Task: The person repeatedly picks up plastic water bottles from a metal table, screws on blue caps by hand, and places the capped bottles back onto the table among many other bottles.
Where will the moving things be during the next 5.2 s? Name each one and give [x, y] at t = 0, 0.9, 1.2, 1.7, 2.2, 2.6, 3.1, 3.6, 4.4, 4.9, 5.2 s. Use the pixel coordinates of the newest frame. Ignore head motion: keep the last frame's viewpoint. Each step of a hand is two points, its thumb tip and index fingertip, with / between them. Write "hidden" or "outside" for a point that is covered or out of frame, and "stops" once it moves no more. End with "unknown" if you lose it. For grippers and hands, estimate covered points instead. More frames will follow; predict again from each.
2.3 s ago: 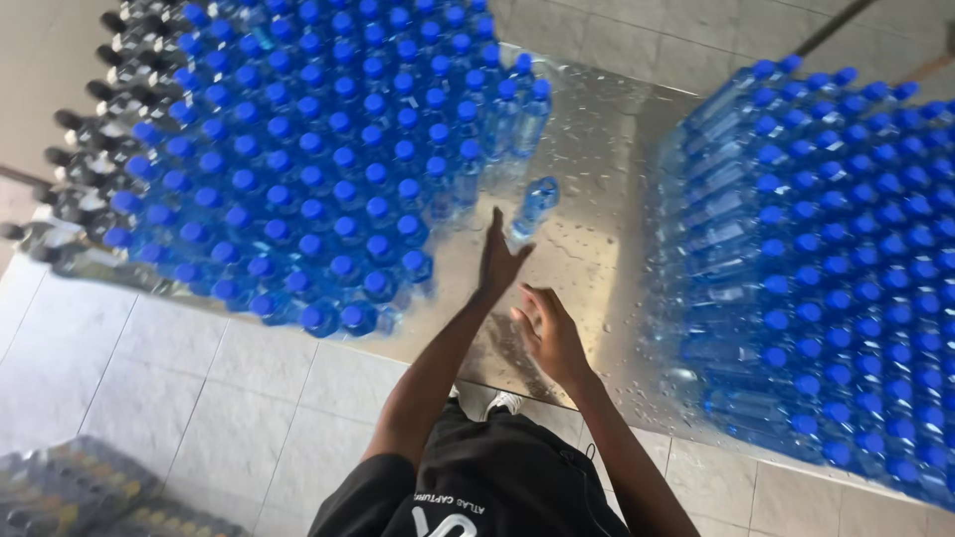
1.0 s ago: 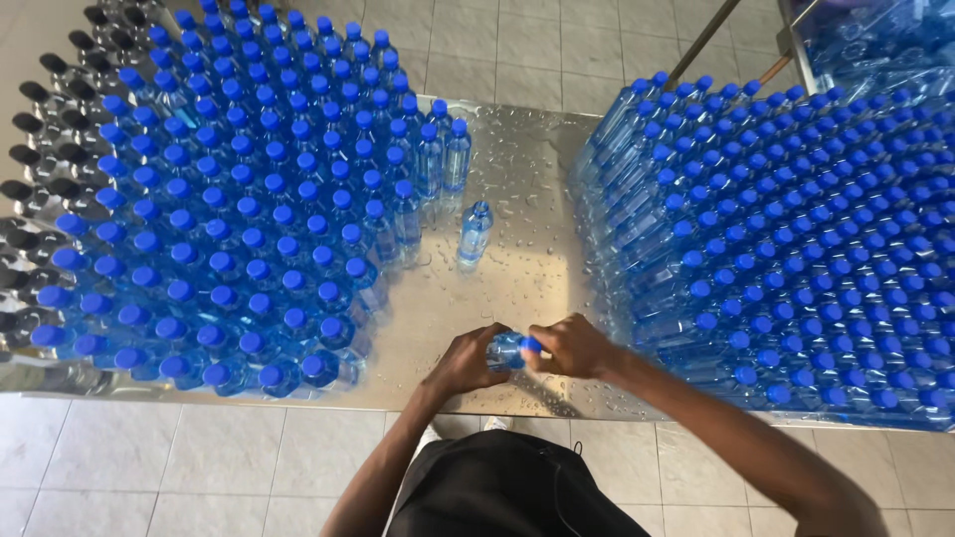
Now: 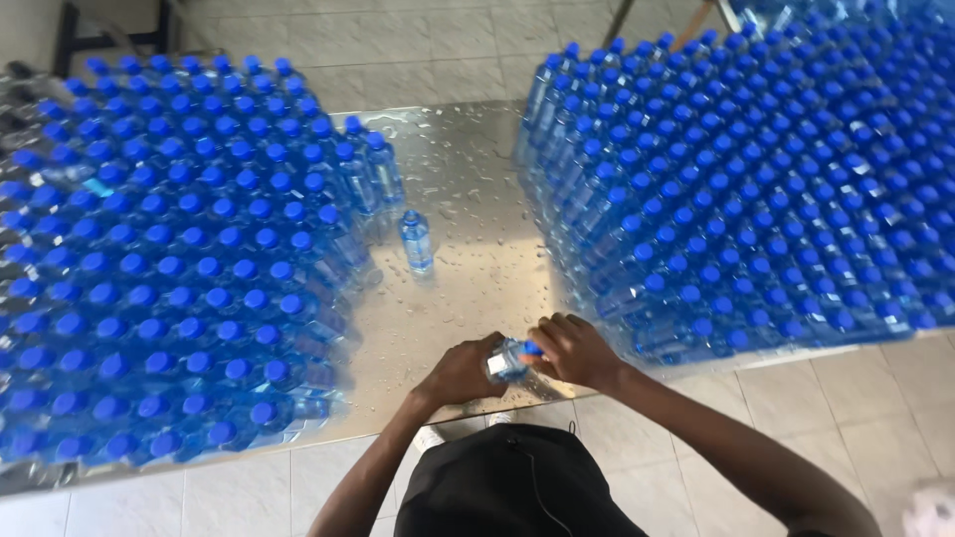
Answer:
blue-capped plastic water bottle: [509, 359] [628, 319] hidden hidden hidden hidden hidden hidden hidden hidden hidden
blue-capped plastic water bottle: [319, 285] [319, 285] [310, 300] [295, 325] [399, 348] [431, 355] [442, 352] [445, 353] [441, 335] [428, 339] [442, 354]
left hand: [506, 389]/[506, 349] [586, 351]/[580, 310] [435, 392]/[426, 373] [380, 448]/[381, 434] [379, 370]/[364, 350] [406, 305]/[417, 293] [411, 302]/[423, 291] [413, 302]/[424, 289] [407, 322]/[405, 258] [468, 354]/[443, 315] [478, 376]/[463, 330]
right hand: [521, 362]/[534, 338] [649, 313]/[661, 298] [535, 336]/[535, 306] [308, 341]/[310, 301] [395, 373]/[401, 335] [425, 355]/[433, 328] [441, 350]/[443, 344] [442, 351]/[447, 342] [429, 358]/[448, 315] [460, 370]/[441, 331] [471, 346]/[463, 327]

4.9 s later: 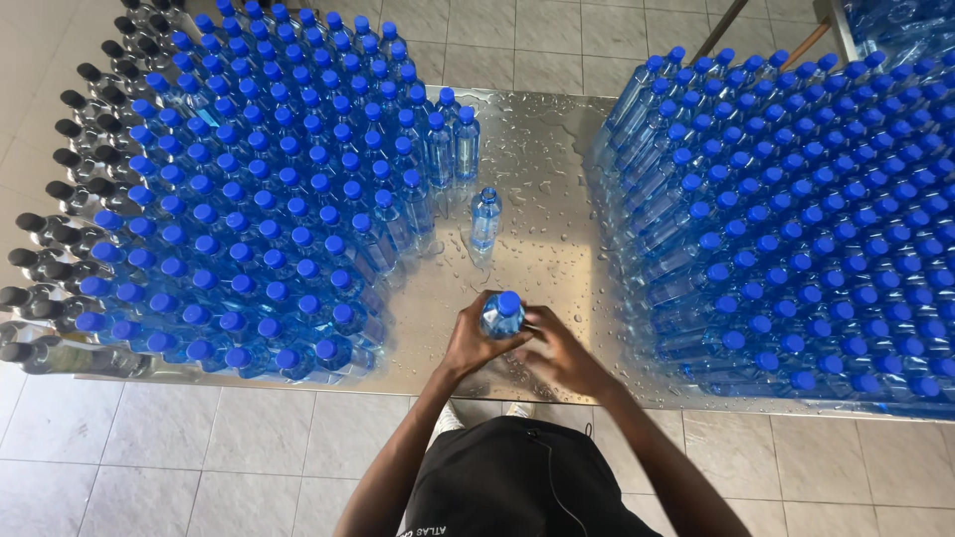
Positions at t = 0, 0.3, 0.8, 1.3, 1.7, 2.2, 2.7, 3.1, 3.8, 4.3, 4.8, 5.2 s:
blue-capped plastic water bottle: [501, 316] [517, 333] [516, 328] [528, 336] [529, 341] [529, 375] [552, 352] [589, 384] [698, 382] stops
blue-capped plastic water bottle: [354, 319] [354, 319] [354, 319] [354, 319] [354, 319] [354, 319] [354, 319] [354, 319] [354, 319] [354, 319] [356, 327] [452, 346]
left hand: [529, 341]/[512, 299] [537, 364]/[530, 317] [535, 350]/[531, 308] [539, 361]/[540, 318] [540, 365]/[542, 324] [546, 404]/[553, 357] [569, 357]/[585, 348] [613, 402]/[628, 373] [636, 409]/[628, 370] [464, 383]/[455, 363] [403, 412]/[398, 399] [471, 378]/[414, 334]
right hand: [519, 354]/[508, 313] [540, 333]/[535, 313] [556, 335]/[553, 292] [568, 351]/[567, 320] [573, 338]/[579, 304] [560, 389]/[571, 356] [597, 359]/[618, 391] [656, 384]/[652, 413] [717, 392]/[741, 379] [497, 361]/[498, 333] [364, 351]/[367, 314] [459, 367]/[463, 327]

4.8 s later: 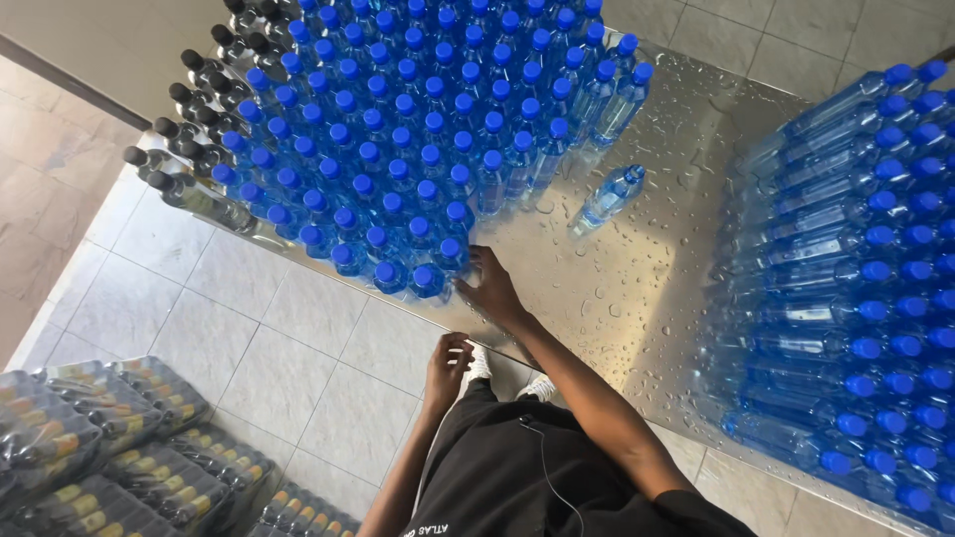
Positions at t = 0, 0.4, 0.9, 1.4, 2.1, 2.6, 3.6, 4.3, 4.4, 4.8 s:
blue-capped plastic water bottle: [454, 257] [542, 309] [609, 312] [616, 315] [638, 333] [612, 343] [740, 256] [805, 64] [813, 60] [821, 65]
left hand: [466, 350]/[465, 336] [548, 346]/[505, 283] [618, 327]/[596, 306] [621, 333]/[598, 305] [629, 351]/[638, 311] [608, 368]/[617, 323] [715, 300]/[684, 229] [501, 380]/[486, 362] [499, 376]/[487, 358] [484, 371]/[478, 360]
right hand: [453, 281]/[466, 247] [539, 332]/[557, 294] [662, 299]/[653, 281] [661, 293]/[656, 276] [670, 309]/[687, 340] [663, 320]/[673, 361] [727, 235]/[738, 221] [838, 45]/[841, 34] [845, 48]/[843, 32] [855, 52]/[856, 48]

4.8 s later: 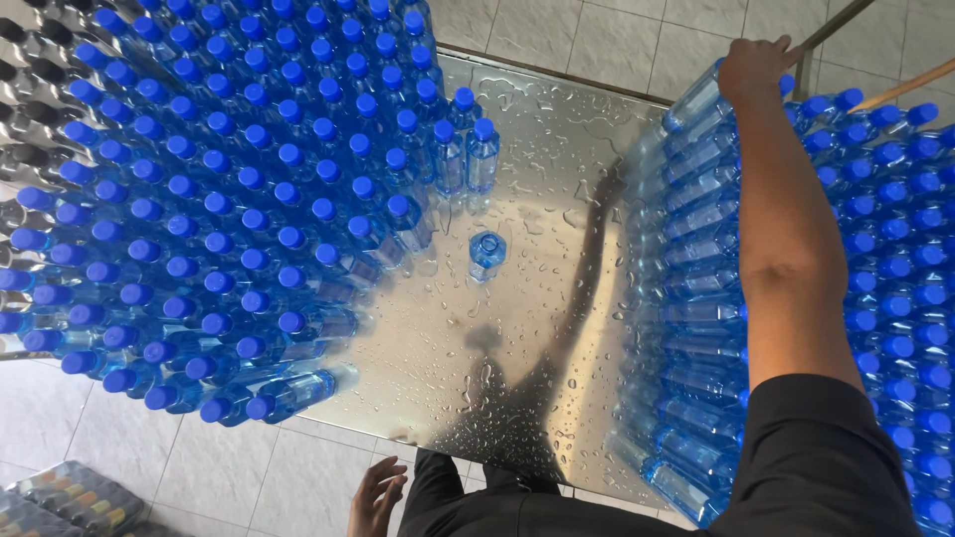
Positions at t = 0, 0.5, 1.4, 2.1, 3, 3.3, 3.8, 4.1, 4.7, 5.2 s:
blue-capped plastic water bottle: [697, 98] [707, 90] [708, 117] stops
blue-capped plastic water bottle: [482, 158] [482, 158] [482, 158] [578, 226] [512, 431] [514, 461] [526, 484] [529, 487] [550, 419] [648, 228]
left hand: [400, 476]/[396, 458] [383, 484]/[382, 471] [386, 506]/[385, 494] [422, 460]/[429, 440] [515, 462]/[539, 407] [509, 501]/[539, 435] [523, 528]/[552, 461] [518, 531]/[549, 464] [563, 435]/[589, 398] [577, 370]/[558, 311]
right hand: [736, 68]/[737, 63] [748, 79]/[733, 85] [676, 103]/[684, 65] [554, 243]/[584, 207] [574, 397]/[595, 456] [550, 482]/[569, 440] [572, 481]/[590, 483] [565, 498]/[582, 478] [618, 396]/[635, 454] [662, 194]/[669, 189]

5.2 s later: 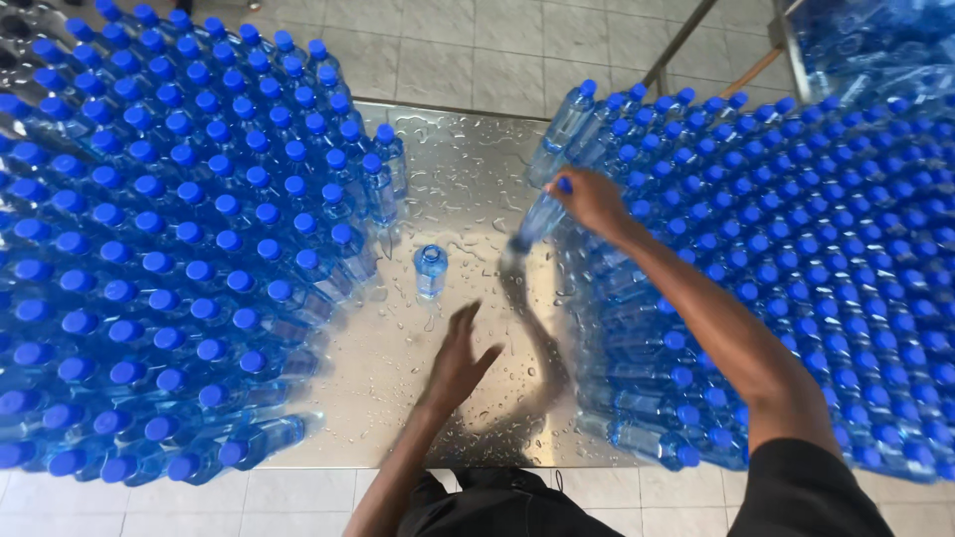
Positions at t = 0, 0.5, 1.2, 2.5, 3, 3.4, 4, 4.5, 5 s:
blue-capped plastic water bottle: [542, 218] [565, 153] hidden hidden hidden hidden hidden hidden hidden
blue-capped plastic water bottle: [355, 255] [355, 255] [375, 300] [427, 385] [444, 394] [434, 451] [483, 424] [532, 312] [579, 169]
left hand: [505, 347]/[479, 300] [413, 459]/[403, 434] [382, 433]/[373, 398] [445, 405]/[429, 373] [462, 416]/[450, 371] [448, 492]/[460, 425] [485, 448]/[497, 401] [550, 338]/[525, 294] [443, 425]/[422, 384]
right hand: [545, 188]/[551, 184] [569, 120]/[587, 97] [370, 314]/[371, 277] [456, 360]/[448, 341] [454, 381]/[487, 378] [466, 453]/[483, 412] [524, 415]/[536, 409] [545, 295]/[548, 286] [586, 141]/[610, 121]

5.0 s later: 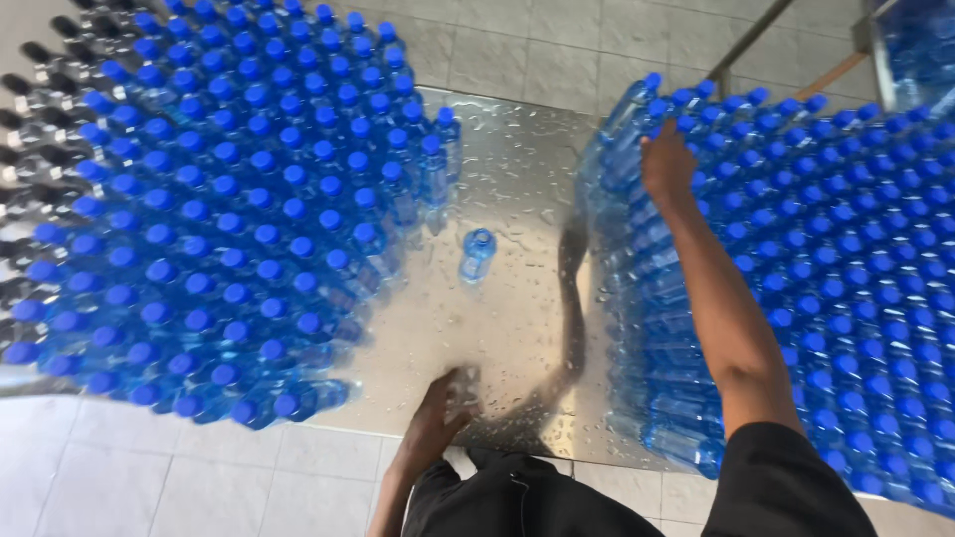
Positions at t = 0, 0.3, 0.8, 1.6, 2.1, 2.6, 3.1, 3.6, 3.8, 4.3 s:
blue-capped plastic water bottle: [378, 252] [378, 252] [401, 291] [460, 386] [460, 386] [461, 381] [457, 385] [458, 427] [460, 474] [519, 378]
left hand: [474, 410]/[456, 368] [449, 434]/[450, 401] [426, 441]/[424, 410] [480, 382]/[477, 378] [480, 379]/[480, 376] [483, 398]/[473, 373] [470, 425]/[461, 361] [466, 463]/[475, 408] [452, 519]/[493, 467] [527, 398]/[532, 360]
right hand: [643, 139]/[671, 119] [454, 243]/[447, 221] [393, 305]/[404, 265] [482, 381]/[474, 365] [476, 383]/[469, 363] [480, 383]/[477, 361] [494, 410]/[476, 358] [485, 421]/[509, 398] [508, 487]/[521, 448] [567, 368]/[571, 372]

